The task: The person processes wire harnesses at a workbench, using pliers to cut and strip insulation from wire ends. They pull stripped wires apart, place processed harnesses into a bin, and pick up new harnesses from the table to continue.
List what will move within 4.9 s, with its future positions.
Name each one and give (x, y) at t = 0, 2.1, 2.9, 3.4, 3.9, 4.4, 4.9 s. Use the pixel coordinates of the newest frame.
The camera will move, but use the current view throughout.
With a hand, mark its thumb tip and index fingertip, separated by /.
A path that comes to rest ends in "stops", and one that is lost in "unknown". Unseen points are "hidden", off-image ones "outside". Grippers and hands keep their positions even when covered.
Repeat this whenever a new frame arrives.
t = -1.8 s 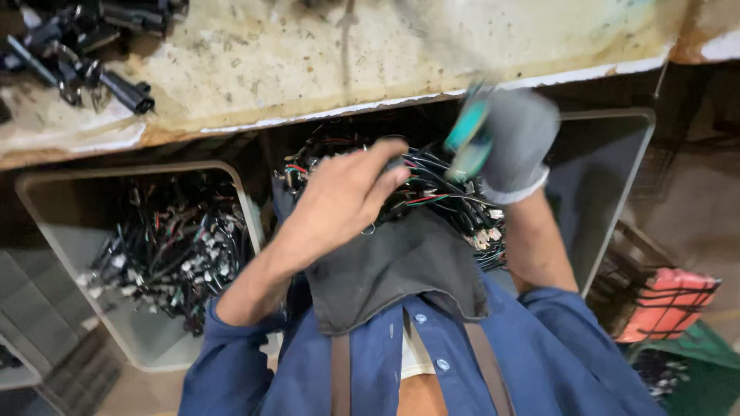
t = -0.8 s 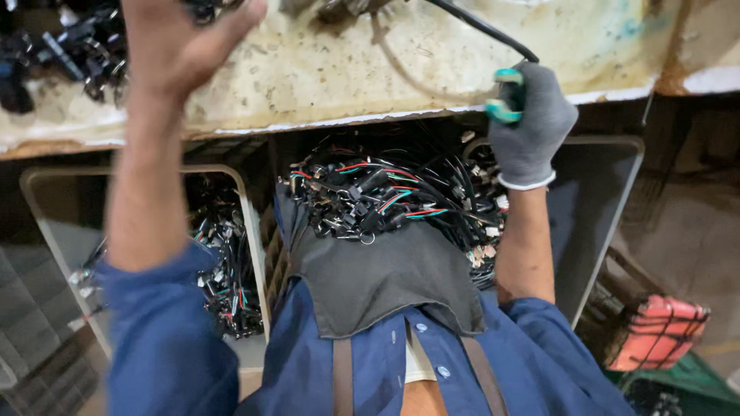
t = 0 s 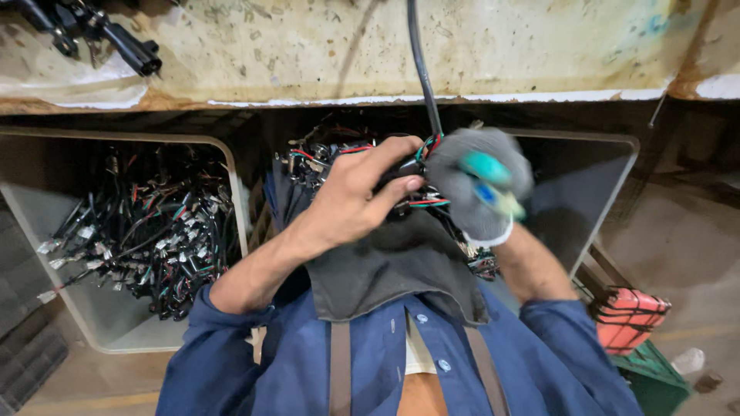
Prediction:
teal-handled pliers: (490, 183) (477, 82) (580, 137) (465, 130) (576, 134) (465, 156) (568, 188)
black wire harness: hidden hidden outside outside (528, 20) (458, 55) (463, 80)
black ignition switch: hidden hidden (198, 27) (185, 81) (393, 154) (397, 162) (391, 188)
right hand: (431, 165)/(439, 162) (487, 70)/(506, 32) (552, 60)/(562, 44) (484, 115)/(498, 93) (473, 113)/(479, 92) (424, 152)/(428, 148) (431, 155)/(444, 135)

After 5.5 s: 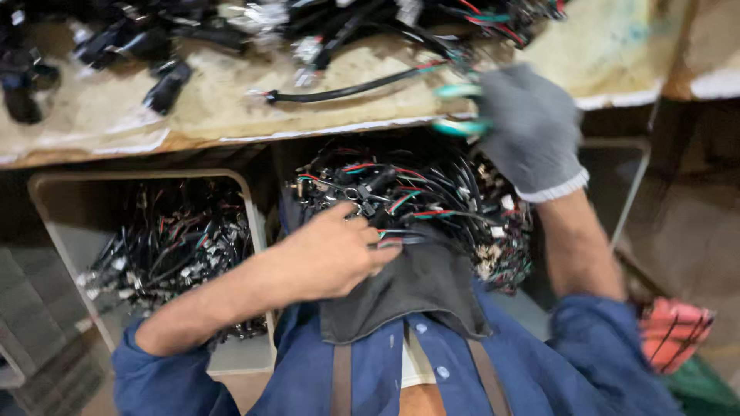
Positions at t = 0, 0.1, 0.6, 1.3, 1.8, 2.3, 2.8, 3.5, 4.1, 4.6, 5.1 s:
teal-handled pliers: (465, 110) (493, 142) (449, 101) (571, 170) (543, 121) (495, 116) (458, 112) (429, 208) (497, 98) (457, 99) (431, 132)
black wire harness: hidden (428, 47) (415, 42) (377, 92) (384, 88) (501, 271) (430, 243) hidden hidden hidden hidden
black ignition switch: hidden hidden (309, 140) (388, 187) (376, 182) (363, 214) (350, 243) hidden hidden hidden hidden
black wire harness: hidden hidden hidden (435, 50) (435, 50) (410, 55) (393, 59) (355, 100) (365, 101) (437, 216) hidden
black ignition switch: (166, 88) (166, 88) (166, 88) (166, 88) (166, 88) (166, 88) (162, 83) (383, 185) (377, 199) (383, 179) hidden
left hand: (366, 251)/(388, 230) (295, 137)/(299, 102) (335, 149)/(334, 112) (406, 195)/(406, 162) (399, 192)/(400, 159) (396, 232)/(429, 189) (177, 109)/(136, 87) (398, 195)/(402, 161) (389, 208)/(384, 173) (388, 229)/(399, 185) (202, 27)/outside
right hand: (479, 108)/(483, 78) (456, 120)/(468, 95) (444, 108)/(447, 89) (435, 158)/(442, 169) (423, 139)/(431, 142) unknown

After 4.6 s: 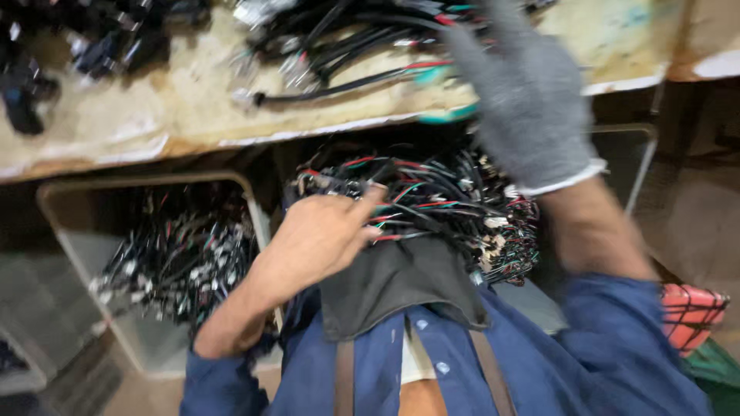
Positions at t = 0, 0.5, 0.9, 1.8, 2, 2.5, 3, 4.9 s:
teal-handled pliers: (449, 96) (427, 128) (476, 185) (558, 109) (524, 82) (436, 79) (464, 73) (422, 85)
black wire harness: hidden (385, 59) (377, 74) (349, 102) (356, 100) (434, 222) (430, 225) hidden
black ignition switch: hidden hidden (379, 169) (371, 207) (375, 197) (379, 177) hidden hidden
black wire harness: (341, 88) (341, 88) (341, 88) (341, 88) (341, 88) (341, 88) (358, 47) hidden
black ignition switch: hidden hidden (154, 66) (154, 66) (154, 66) (154, 66) (169, 98) hidden
left hand: (387, 224)/(396, 181) (201, 37)/outside (379, 173)/(397, 156) (376, 210)/(398, 185) (382, 199)/(385, 155) (369, 239)/(378, 194) (202, 98)/(199, 84) (188, 26)/(164, 8)
right hand: (467, 71)/(456, 40) (443, 126)/(444, 110) (428, 155)/(433, 157) (425, 142)/(427, 131) (408, 128)/(409, 113) (438, 83)/(442, 52) (457, 77)/(457, 45) (436, 100)/(448, 82)

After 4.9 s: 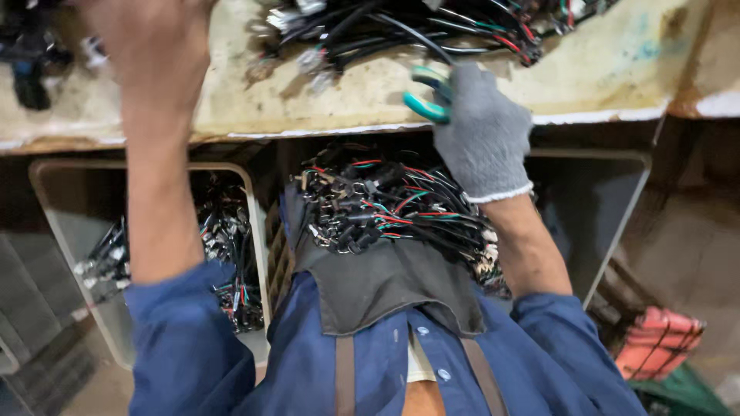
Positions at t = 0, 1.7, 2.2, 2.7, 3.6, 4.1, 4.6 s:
teal-handled pliers: (431, 96) (461, 53) (561, 38) (450, 108) (582, 213) (502, 74) (486, 162)
black wire harness: (414, 35) (387, 143) (427, 228) hidden hidden hidden hidden
black wire harness: hidden hidden hidden (462, 41) (364, 103) (432, 213) (440, 231)
left hand: (209, 18)/outside (413, 236)/(432, 198) (353, 144)/(353, 133) unknown
right hand: (444, 112)/(457, 96) (418, 68)/(413, 67) (544, 47)/(558, 33) (460, 107)/(476, 93) (441, 184)/(445, 164) (512, 66)/(516, 41) (497, 110)/(506, 92)

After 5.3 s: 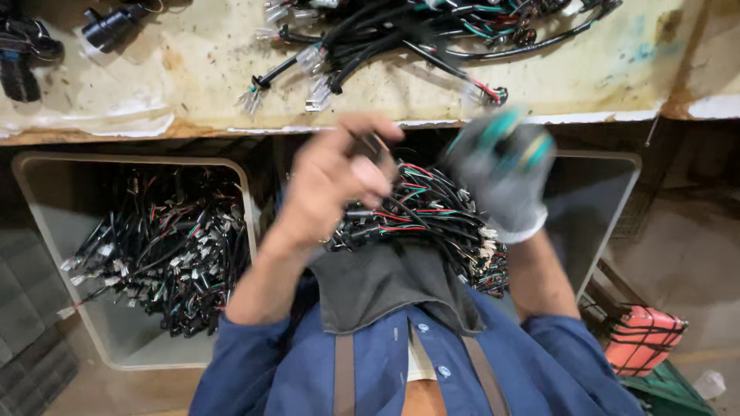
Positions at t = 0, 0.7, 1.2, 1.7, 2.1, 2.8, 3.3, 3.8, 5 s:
teal-handled pliers: (515, 141) (458, 233) (529, 164) (480, 86) (440, 22) (403, 111) (444, 178) (528, 180) (486, 99)
black wire harness: (445, 69) (414, 102) (397, 105) (474, 226) hidden hidden hidden hidden hidden
black ignition switch: (370, 148) (387, 206) (371, 205) hidden hidden hidden hidden hidden hidden
black wire harness: (289, 65) (289, 65) (289, 65) (289, 65) (289, 65) (340, 119) (290, 118) (306, 168) (425, 229)
black ignition switch: hidden hidden hidden hidden hidden (372, 166) (378, 183) (384, 197) hidden
left hand: (365, 167)/(386, 129) (390, 177)/(401, 179) (376, 178)/(383, 195) (408, 229)/(436, 190) (259, 128)/(245, 107) (376, 192)/(384, 156) (395, 188)/(399, 161) (390, 204)/(401, 185) outside
right hand: (472, 138)/(474, 136) (424, 207)/(426, 201) (408, 172)/(408, 164) unknown

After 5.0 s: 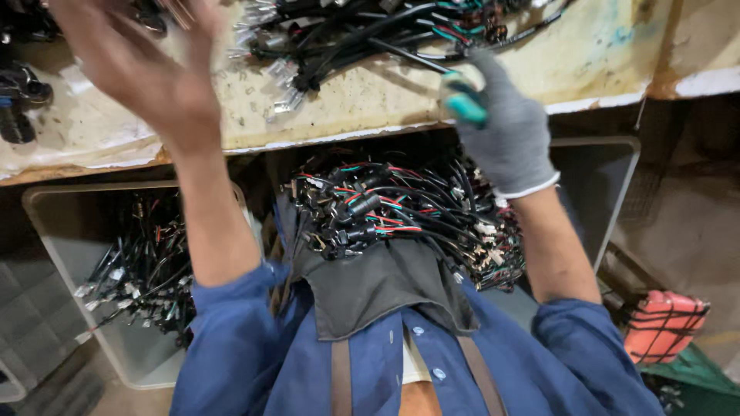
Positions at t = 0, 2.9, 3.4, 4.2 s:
teal-handled pliers: (465, 99) (434, 158) (510, 69) (533, 150)
black wire harness: hidden (414, 36) (399, 52) (359, 88)
black ignition switch: hidden hidden (339, 154) (363, 200)
right hand: (458, 97)/(472, 56) (450, 143)/(452, 121) (439, 90)/(456, 75) (394, 158)/(398, 145)

